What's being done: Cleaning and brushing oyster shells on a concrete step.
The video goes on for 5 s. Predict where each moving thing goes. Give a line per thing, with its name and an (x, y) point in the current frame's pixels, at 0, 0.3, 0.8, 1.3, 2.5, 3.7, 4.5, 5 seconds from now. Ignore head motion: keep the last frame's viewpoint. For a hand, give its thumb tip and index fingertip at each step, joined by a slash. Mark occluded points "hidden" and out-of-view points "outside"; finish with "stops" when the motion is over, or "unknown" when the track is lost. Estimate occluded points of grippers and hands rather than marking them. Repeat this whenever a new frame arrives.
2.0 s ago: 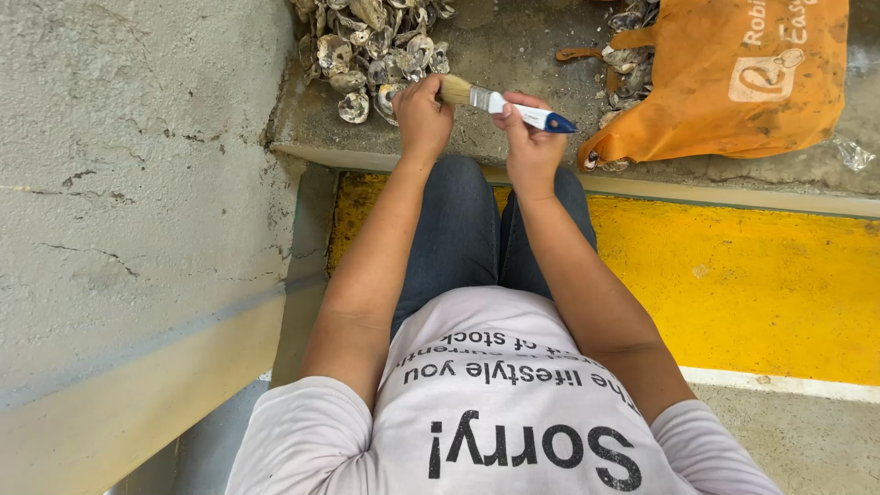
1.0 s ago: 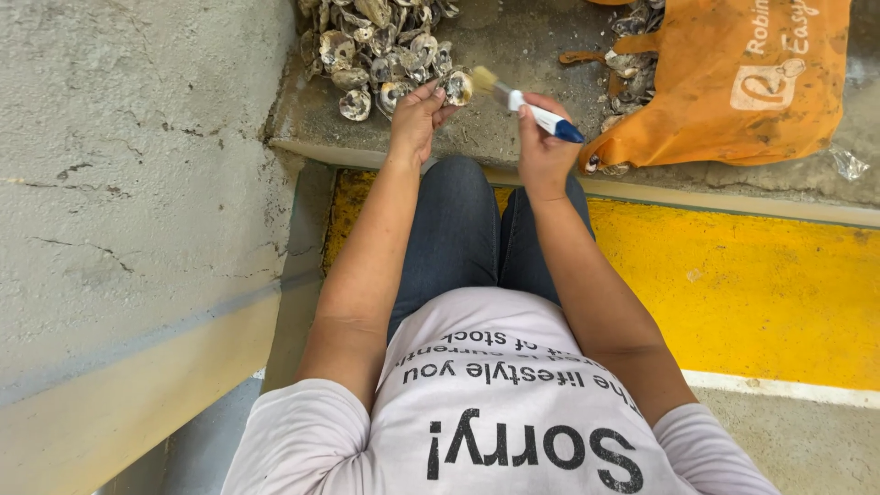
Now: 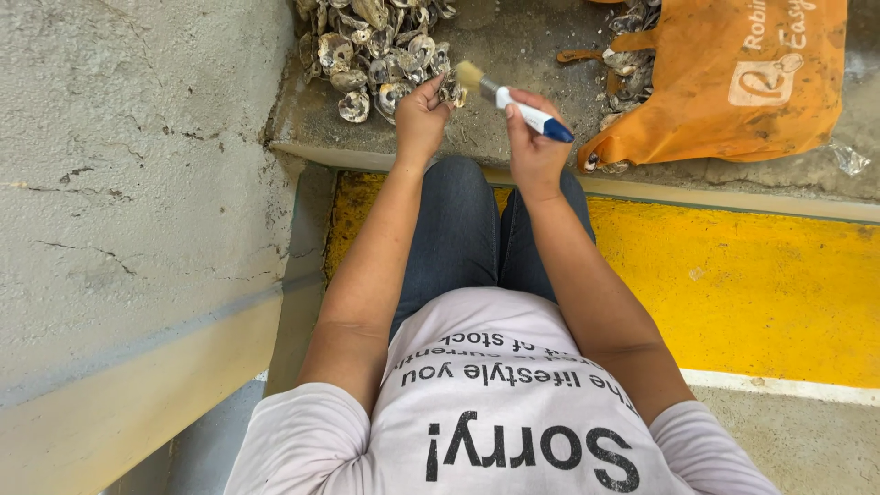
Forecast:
white and blue paintbrush: (513, 103) (525, 104) (500, 110) (495, 113) (509, 104) (533, 98) (537, 98) (508, 98)
left hand: (451, 105)/(443, 73) (442, 97)/(431, 73) (442, 97)/(434, 77) (440, 87)/(439, 77) (449, 93)/(442, 77) (440, 100)/(446, 81) (451, 104)/(437, 43) (457, 102)/(419, 35)
right hand: (507, 110)/(510, 97) (521, 106)/(525, 95) (497, 116)/(498, 103) (492, 120)/(495, 106) (506, 112)/(509, 99) (527, 105)/(531, 89) (533, 98)/(536, 88) (503, 100)/(507, 88)

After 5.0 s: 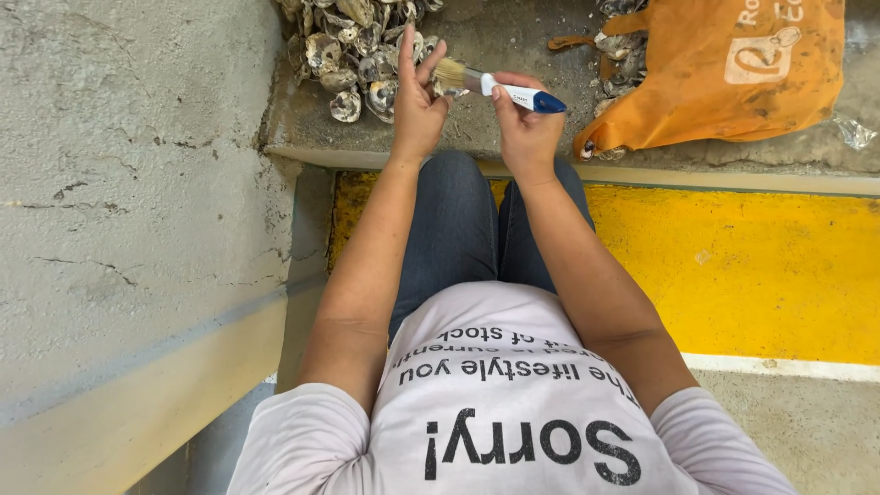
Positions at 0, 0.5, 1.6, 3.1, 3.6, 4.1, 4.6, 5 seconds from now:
white and blue paintbrush: (499, 88) (518, 90) (488, 100) (534, 81) (498, 91) (514, 89) (494, 99) (514, 93)
left hand: (449, 94)/(407, 28) (441, 96)/(417, 33) (442, 94)/(408, 31) (432, 73)/(443, 64) (424, 73)/(434, 66) (423, 74)/(429, 69) (429, 72)/(433, 61) (431, 73)/(434, 64)
right hand: (495, 90)/(498, 78) (512, 92)/(512, 81) (484, 105)/(484, 92) (529, 84)/(535, 71) (496, 100)/(495, 86) (508, 96)/(510, 81) (491, 105)/(493, 91) (508, 100)/(512, 84)

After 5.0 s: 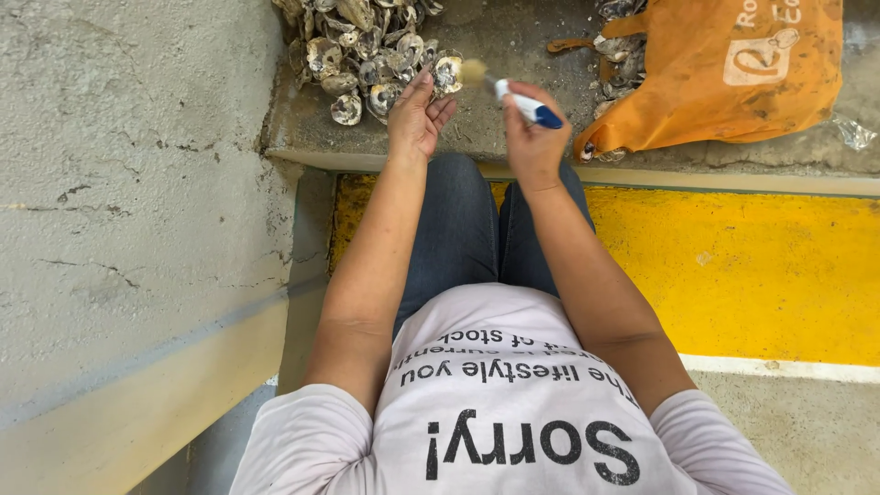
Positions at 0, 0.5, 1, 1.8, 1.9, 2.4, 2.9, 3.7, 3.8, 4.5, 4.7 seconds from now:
white and blue paintbrush: (510, 95) (504, 95) (515, 85) (516, 82) (514, 86) (535, 81) (510, 81) (516, 91) (530, 86) (519, 87) (492, 95)
left hand: (428, 76)/(431, 67) (428, 80)/(435, 66) (454, 88)/(429, 52) (449, 89)/(445, 64) (450, 88)/(443, 66) (447, 84)/(439, 61) (452, 76)/(447, 60) (443, 76)/(434, 56) (441, 76)/(428, 54) (449, 83)/(449, 57) (450, 82)/(453, 57)
right hand: (504, 102)/(508, 86) (501, 101)/(505, 87) (510, 93)/(516, 78) (515, 83)/(517, 72) (513, 87)/(517, 79) (533, 81)/(535, 71) (506, 87)/(508, 74) (512, 94)/(515, 83) (525, 88)/(530, 75) (508, 97)/(510, 84) (486, 104)/(488, 93)

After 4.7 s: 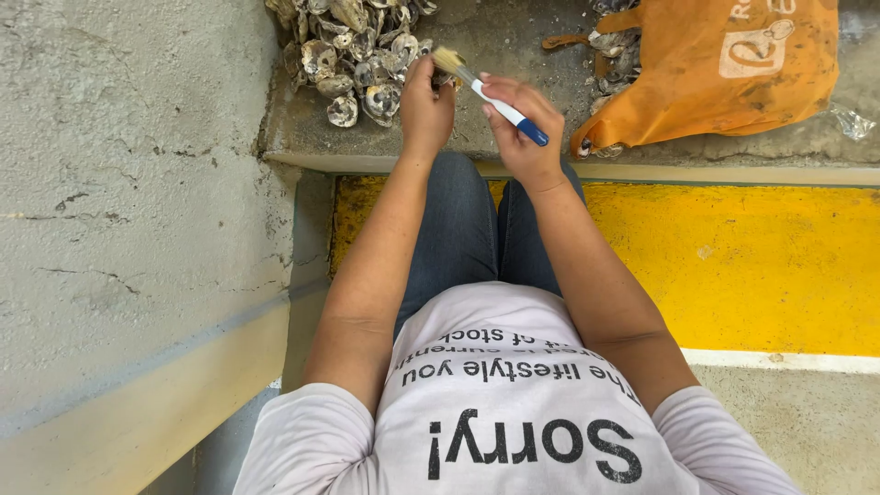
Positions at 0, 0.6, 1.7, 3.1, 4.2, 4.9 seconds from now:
white and blue paintbrush: (488, 95) (504, 95) (509, 94) (506, 90) (514, 83) (490, 103)
left hand: (447, 83)/(449, 58) (438, 86)/(411, 29) (438, 75)/(431, 53) (449, 85)/(455, 62) (441, 83)/(442, 65) (434, 72)/(435, 52)
right hand: (483, 104)/(484, 93) (497, 101)/(500, 90) (503, 101)/(506, 87) (505, 96)/(508, 84) (513, 85)/(516, 73) (488, 107)/(491, 94)

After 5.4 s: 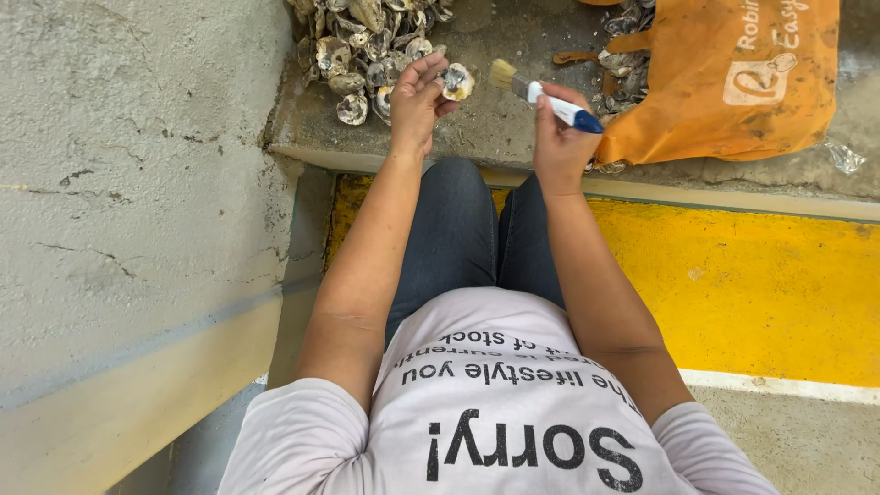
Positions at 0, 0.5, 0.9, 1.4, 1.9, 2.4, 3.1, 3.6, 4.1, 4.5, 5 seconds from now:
white and blue paintbrush: (545, 98) (525, 98) (499, 106) (507, 107) (521, 91) (543, 113) (541, 122) (531, 146) (536, 130) (607, 79) (528, 32)
gray and white oyster shell: (455, 81) (459, 65) (469, 69) (457, 68) (460, 79) outside hidden hidden hidden hidden hidden
white oyster shell with dark spot: hidden hidden hidden hidden hidden hidden hidden hidden (559, 27) (504, 27) (454, 34)
left hand: (441, 79)/(440, 56) (439, 70)/(454, 76) (445, 74)/(457, 83) (438, 75)/(450, 80) (445, 77)/(457, 82) outside (565, 18)/(572, 24) (608, 63)/(635, 43) (546, 29)/(557, 14) (500, 45)/(500, 18) (452, 48)/(447, 15)
right hand: (538, 101)/(543, 90) (521, 106)/(525, 93) (497, 113)/(502, 101) (503, 112)/(507, 101) (513, 97)/(518, 82) (539, 127)/(534, 106) (536, 131)/(535, 114) (522, 140)/(525, 122) (536, 149)/(530, 122) (601, 84)/(609, 72) (521, 34)/(525, 22)

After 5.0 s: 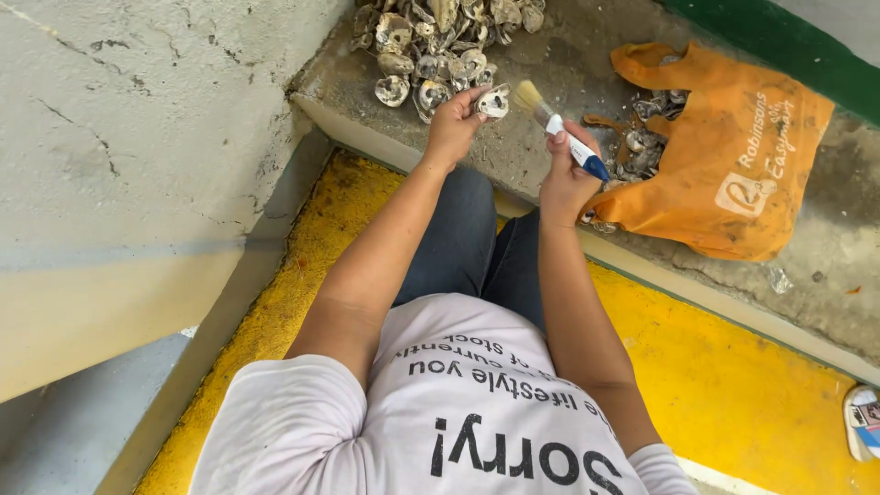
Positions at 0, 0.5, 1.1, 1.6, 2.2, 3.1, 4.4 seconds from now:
white and blue paintbrush: (561, 132) (528, 151) (558, 161) (543, 164) (558, 159) (560, 157) (551, 156)
white oyster shell with dark spot: (492, 102) (494, 114) (494, 120) (493, 108) (493, 111) (497, 122) (502, 123)
left hand: (487, 112)/(491, 84) (486, 128)/(490, 100) (486, 130)/(491, 103) (486, 126)/(486, 99) (484, 126)/(485, 99) (490, 131)/(495, 102) (494, 131)/(500, 106)
right hand: (555, 132)/(560, 123) (532, 156)/(539, 145) (550, 168)/(554, 157) (544, 173)/(549, 162) (556, 165)/(562, 154) (547, 163)/(550, 154) (547, 164)/(552, 153)

